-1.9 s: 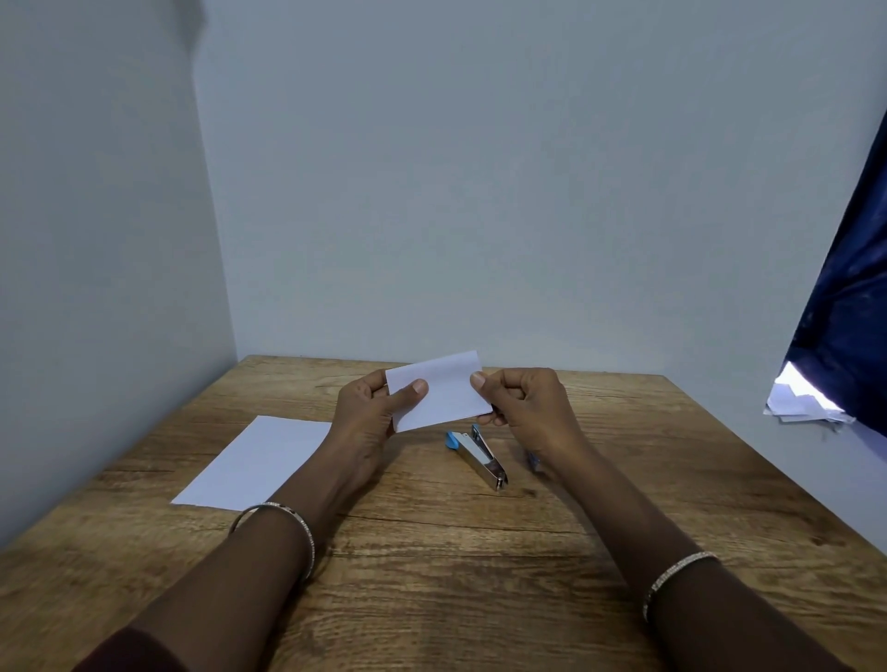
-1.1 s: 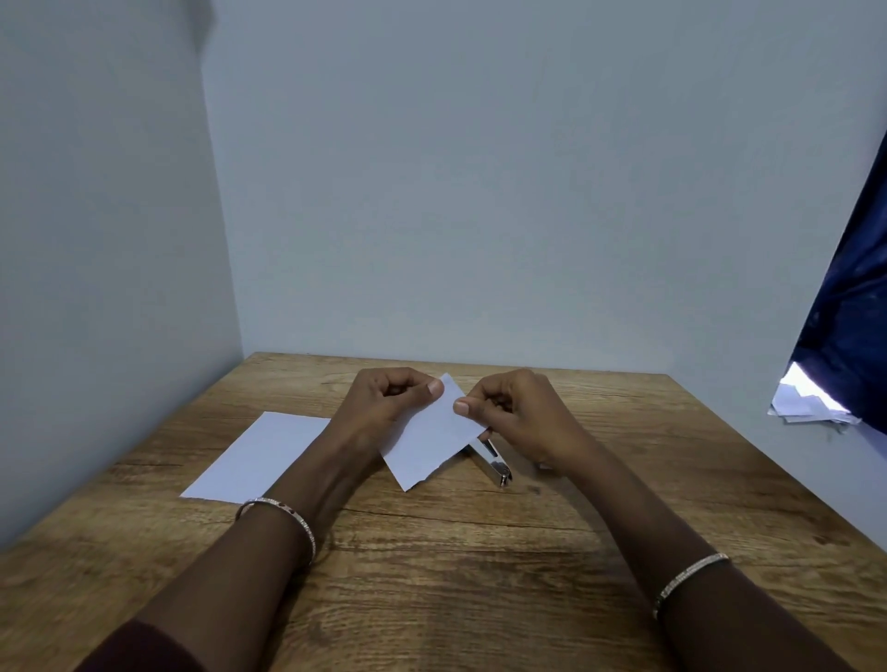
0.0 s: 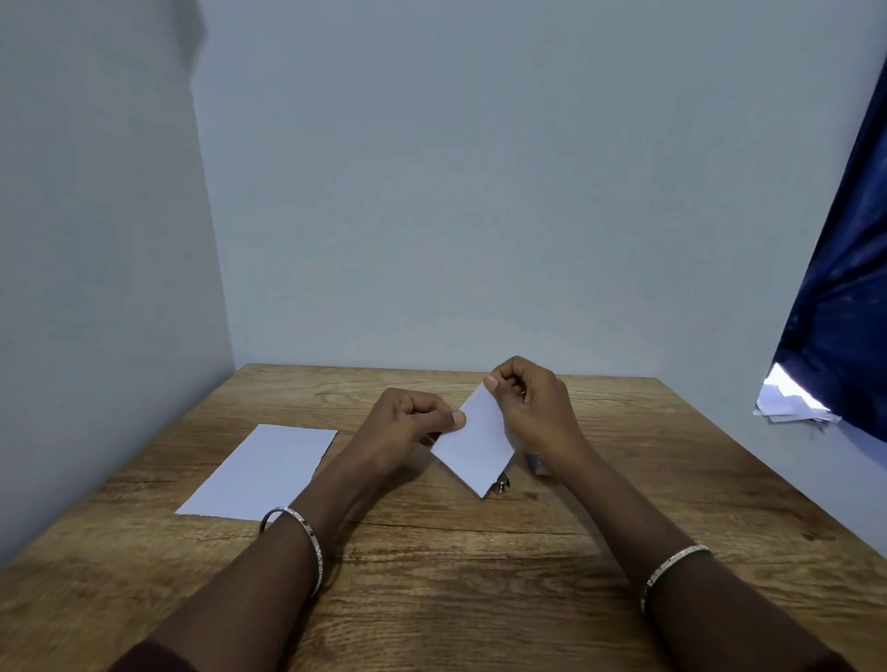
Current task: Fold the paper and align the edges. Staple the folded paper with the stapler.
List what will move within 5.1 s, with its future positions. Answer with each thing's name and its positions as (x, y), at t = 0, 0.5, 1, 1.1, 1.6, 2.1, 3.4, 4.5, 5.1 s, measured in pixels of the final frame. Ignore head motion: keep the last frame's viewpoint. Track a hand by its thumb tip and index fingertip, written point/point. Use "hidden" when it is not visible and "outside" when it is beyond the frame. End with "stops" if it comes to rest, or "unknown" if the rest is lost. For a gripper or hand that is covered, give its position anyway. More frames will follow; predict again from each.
small folded white paper: (480, 439) (487, 425) (475, 383) (472, 388) (463, 410) (460, 424) (477, 402) (464, 392) (428, 366)
metal stapler with blue tip: (499, 482) (499, 482) (499, 482) (499, 482) (499, 482) (499, 482) (499, 482) (499, 482) (465, 442)
left hand: (465, 416)/(453, 443) (465, 416)/(444, 442) (460, 409)/(449, 424) (460, 413)/(448, 429) (450, 410)/(452, 426) (434, 387)/(447, 405) (457, 425)/(452, 438) (451, 421)/(456, 407) (421, 396)/(373, 352)
right hand: (490, 376)/(490, 388) (500, 356)/(502, 376) (486, 376)/(478, 383) (485, 379)/(479, 394) (472, 378)/(477, 399) (466, 387)/(471, 410) (486, 373)/(491, 398) (476, 403)/(482, 401) (461, 453)/(481, 440)

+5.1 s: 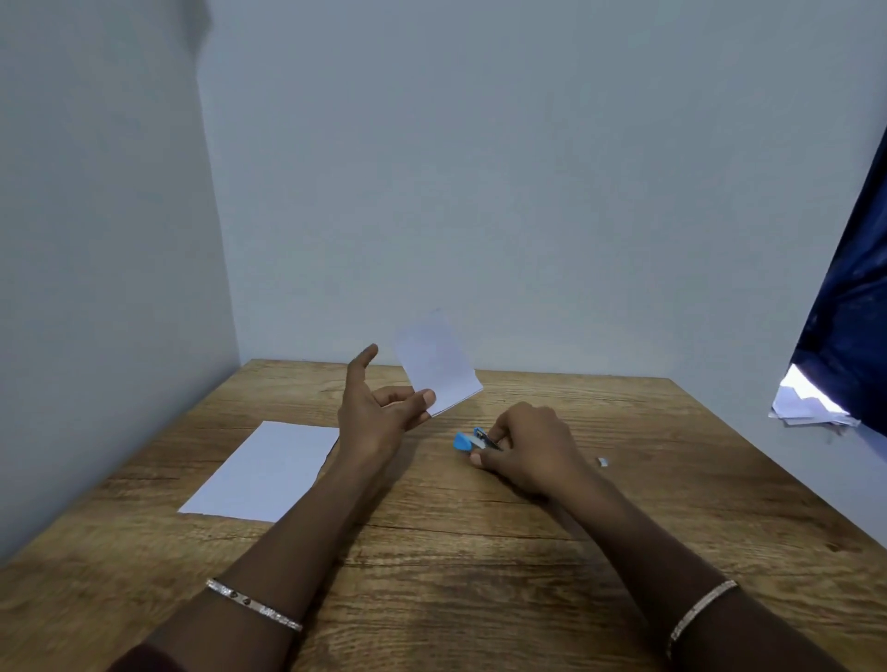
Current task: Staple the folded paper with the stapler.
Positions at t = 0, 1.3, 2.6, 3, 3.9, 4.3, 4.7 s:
metal stapler with blue tip: (481, 445) (476, 420) (482, 422) (482, 424) (483, 423) (494, 417) (488, 423)
left hand: (430, 394)/(380, 349) (447, 391)/(432, 377) (441, 404)/(433, 393) (448, 401)/(443, 395) (452, 399)/(448, 387) (445, 403)/(445, 386) (447, 404)/(445, 388)
right hand: (470, 453)/(490, 440) (468, 419)/(467, 415) (467, 393)/(457, 411) (467, 397)/(453, 417) (460, 401)/(460, 419) (473, 385)/(467, 409) (467, 397)/(460, 413)

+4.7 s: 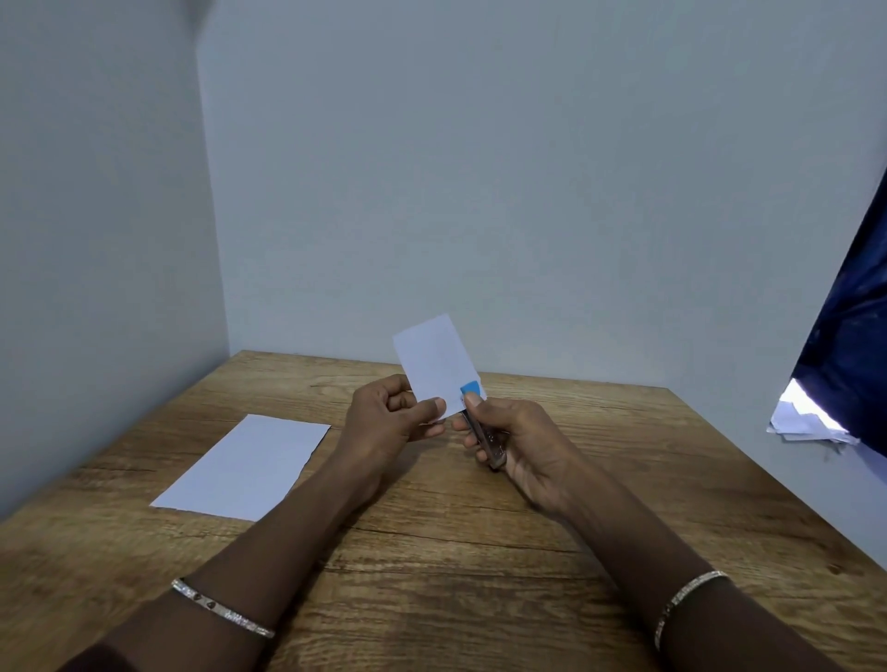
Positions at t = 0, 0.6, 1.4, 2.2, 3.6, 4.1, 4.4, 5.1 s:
small folded white paper: (439, 367) (440, 366) (442, 366) (430, 362) (453, 403) (449, 424) (448, 432) (453, 443)
metal stapler with blue tip: (482, 425) (483, 426) (485, 426) (500, 441) (503, 467) stops
left hand: (440, 405)/(439, 389) (442, 405)/(440, 388) (445, 406)/(442, 388) (431, 398)/(393, 356) (444, 388)/(445, 378) (428, 367)/(449, 390) (440, 375)/(441, 401) (451, 395)/(455, 401)
right hand: (462, 399)/(454, 415) (465, 400)/(454, 418) (463, 401)/(458, 420) (477, 420)/(508, 413) (472, 387)/(468, 374) (479, 384)/(472, 372) (478, 388)/(468, 377) (457, 395)/(463, 382)

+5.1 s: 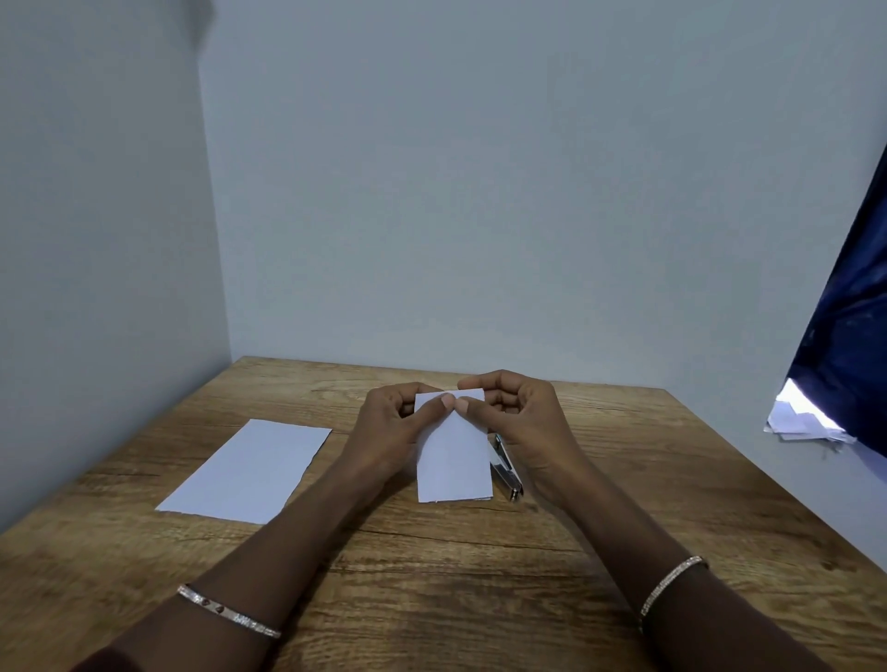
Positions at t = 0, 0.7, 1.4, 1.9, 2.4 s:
small folded white paper: (453, 445) (463, 439) (454, 440) (446, 429) (417, 451)
left hand: (451, 397)/(455, 403) (435, 380)/(445, 414) (428, 389)/(424, 403) (432, 385)/(432, 399) (389, 364)/(416, 403)
right hand: (456, 397)/(462, 385) (479, 397)/(475, 381) (476, 400)/(475, 385) (455, 409)/(460, 393) (442, 455)/(435, 453)

